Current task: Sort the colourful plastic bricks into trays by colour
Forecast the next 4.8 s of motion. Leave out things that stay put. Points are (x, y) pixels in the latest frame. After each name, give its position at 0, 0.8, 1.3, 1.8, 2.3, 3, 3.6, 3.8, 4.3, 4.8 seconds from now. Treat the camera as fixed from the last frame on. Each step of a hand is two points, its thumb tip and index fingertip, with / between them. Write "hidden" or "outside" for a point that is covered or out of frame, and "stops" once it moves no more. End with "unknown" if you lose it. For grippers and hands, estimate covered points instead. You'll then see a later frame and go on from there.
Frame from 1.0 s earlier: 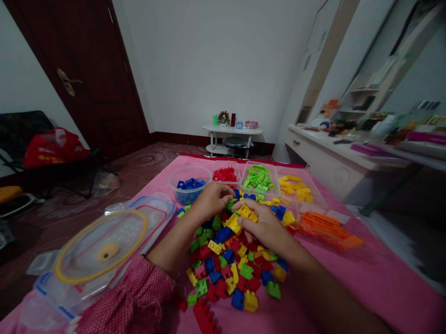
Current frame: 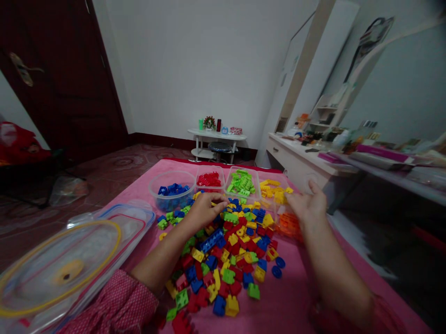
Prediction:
handful of green bricks: hidden (248, 210) (233, 207) (247, 176) hidden hidden hidden hidden hidden hidden
handful of blue bricks: hidden hidden hidden hidden hidden hidden (232, 223) (235, 219) (235, 203) (179, 177)
left hand: (228, 203)/(230, 205) (231, 207)/(234, 205) (234, 200)/(231, 192) (213, 194)/(217, 192) (214, 221)/(220, 212) (204, 215)/(207, 218) (218, 234)/(219, 226) (213, 234)/(217, 229) (227, 192)/(239, 206) (192, 173)/(192, 171)
right hand: (307, 180)/(297, 179) (248, 213)/(244, 207) (228, 214)/(227, 203) (243, 177)/(250, 167) (216, 252)/(213, 234) (221, 223)/(215, 208) (232, 227)/(231, 222) (231, 222)/(235, 220) (225, 204)/(228, 193) (220, 209)/(222, 200)

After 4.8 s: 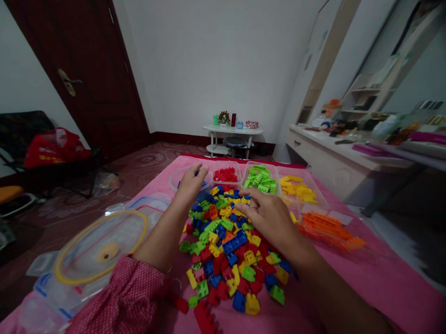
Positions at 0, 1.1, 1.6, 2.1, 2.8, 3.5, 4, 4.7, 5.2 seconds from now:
long blue brick: (235, 243) hidden hidden hidden (249, 214) hidden hidden hidden hidden
small blue brick: hidden (246, 222) (245, 212) (246, 211) (248, 194) hidden hidden hidden hidden
handful of green bricks: hidden hidden hidden hidden hidden (233, 224) (240, 225) (250, 193) (269, 172)
left hand: (209, 168)/(209, 166) (225, 245)/(222, 228) (228, 235)/(228, 229) unknown
right hand: (239, 205)/(240, 196) (245, 228)/(250, 224) (246, 219)/(250, 218) (246, 216)/(250, 215) (244, 197)/(246, 189) (238, 218)/(233, 215) (241, 226)/(239, 223) (255, 189)/(252, 191) (258, 173)/(259, 174)

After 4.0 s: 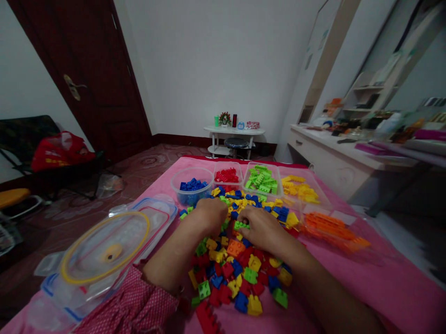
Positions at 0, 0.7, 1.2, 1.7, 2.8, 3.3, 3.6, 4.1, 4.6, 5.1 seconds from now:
clear tray of orange bricks: (334, 232) (334, 232) (334, 232) (334, 232) (334, 232) (334, 232) (334, 232) (334, 232) (328, 224) (344, 227)
handful of green bricks: (241, 225) (251, 194) (270, 172) hidden hidden hidden hidden hidden hidden hidden
pile of mixed colourful bricks: (240, 257) (240, 257) (240, 257) (224, 254) hidden (240, 243) (241, 246) (240, 246) (245, 248) (245, 248)
left hand: (216, 232)/(223, 223) (249, 196)/(245, 190) (214, 167)/(215, 164) (190, 155)/(190, 150) (205, 165)/(206, 160) (236, 197)/(238, 188) (238, 206)/(238, 202) stops
right hand: (242, 227)/(240, 223) (255, 190)/(253, 191) (259, 173)/(259, 174) (183, 222)/(181, 217) unknown

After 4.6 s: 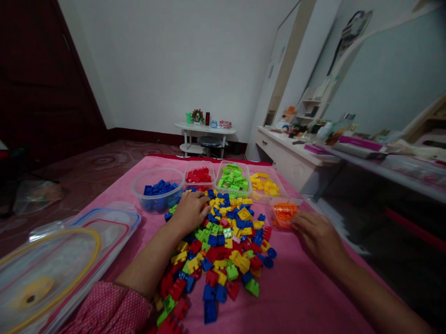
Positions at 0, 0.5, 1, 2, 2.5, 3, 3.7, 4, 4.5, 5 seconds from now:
clear tray of orange bricks: (286, 213) (296, 214) stops
handful of red bricks: hidden (259, 235) (257, 226) (223, 217) (167, 176) hidden hidden hidden hidden hidden
left hand: (210, 206)/(212, 202) (211, 206)/(211, 202) (210, 210)/(212, 197) (226, 193)/(236, 206) (173, 170)/(174, 169) unknown
right hand: (297, 227)/(293, 226) (283, 239)/(267, 228) (262, 229)/(258, 230) (234, 209)/(226, 195) (231, 209)/(226, 200) (239, 199)/(236, 195) (235, 208)/(233, 197) (232, 215)/(227, 206) (235, 220)/(229, 212) (249, 228)/(239, 218)

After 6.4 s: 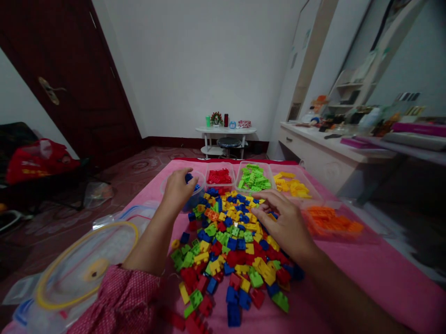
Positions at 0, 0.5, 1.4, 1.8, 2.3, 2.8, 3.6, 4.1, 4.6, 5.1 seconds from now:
pile of mixed colourful bricks: (233, 251) (233, 251) (233, 251) (233, 251) (237, 261) (226, 260) (226, 261) (225, 261) (236, 258) (236, 258)
handful of green bricks: hidden hidden hidden hidden hidden hidden hidden hidden (226, 211) (240, 199)
left hand: (199, 176)/(197, 170) (207, 185)/(207, 181) (199, 190)/(202, 188) (200, 190)/(202, 189) (200, 190)/(202, 189) (200, 190)/(202, 189) (200, 191)/(202, 189) (200, 191)/(202, 188) (202, 188)/(205, 186) (216, 240)/(221, 236)
right hand: (257, 208)/(253, 199) (244, 213)/(238, 207) (203, 198)/(206, 194) (201, 203)/(205, 195) (207, 223)/(213, 225) (208, 194)/(212, 195) (198, 211)/(201, 210) (201, 220)/(200, 215) (227, 209)/(220, 206) (235, 202)/(238, 199)

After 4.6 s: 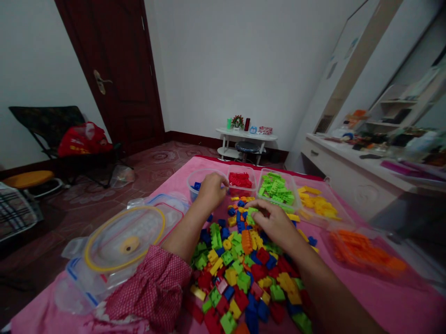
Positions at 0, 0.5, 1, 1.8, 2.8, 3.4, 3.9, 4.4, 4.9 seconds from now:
handful of green bricks: (251, 216) (268, 207) (262, 210) hidden hidden hidden hidden hidden hidden
handful of yellow bricks: hidden hidden hidden hidden (293, 226) (303, 193) (330, 207) hidden hidden
left hand: (226, 189)/(229, 187) (238, 243)/(244, 240) (265, 208)/(256, 206) (257, 204)/(256, 206) (263, 213)/(267, 211) (259, 207)/(255, 210) (263, 215)/(262, 214) (260, 233)/(259, 236) (264, 225)/(272, 217)
right hand: (253, 214)/(245, 210) (263, 210)/(265, 207) (257, 214)/(252, 203) (280, 200)/(278, 194) (294, 234)/(295, 228) (308, 192)/(307, 193) (335, 195)/(335, 189) (317, 248)/(310, 240) (308, 226)/(300, 223)

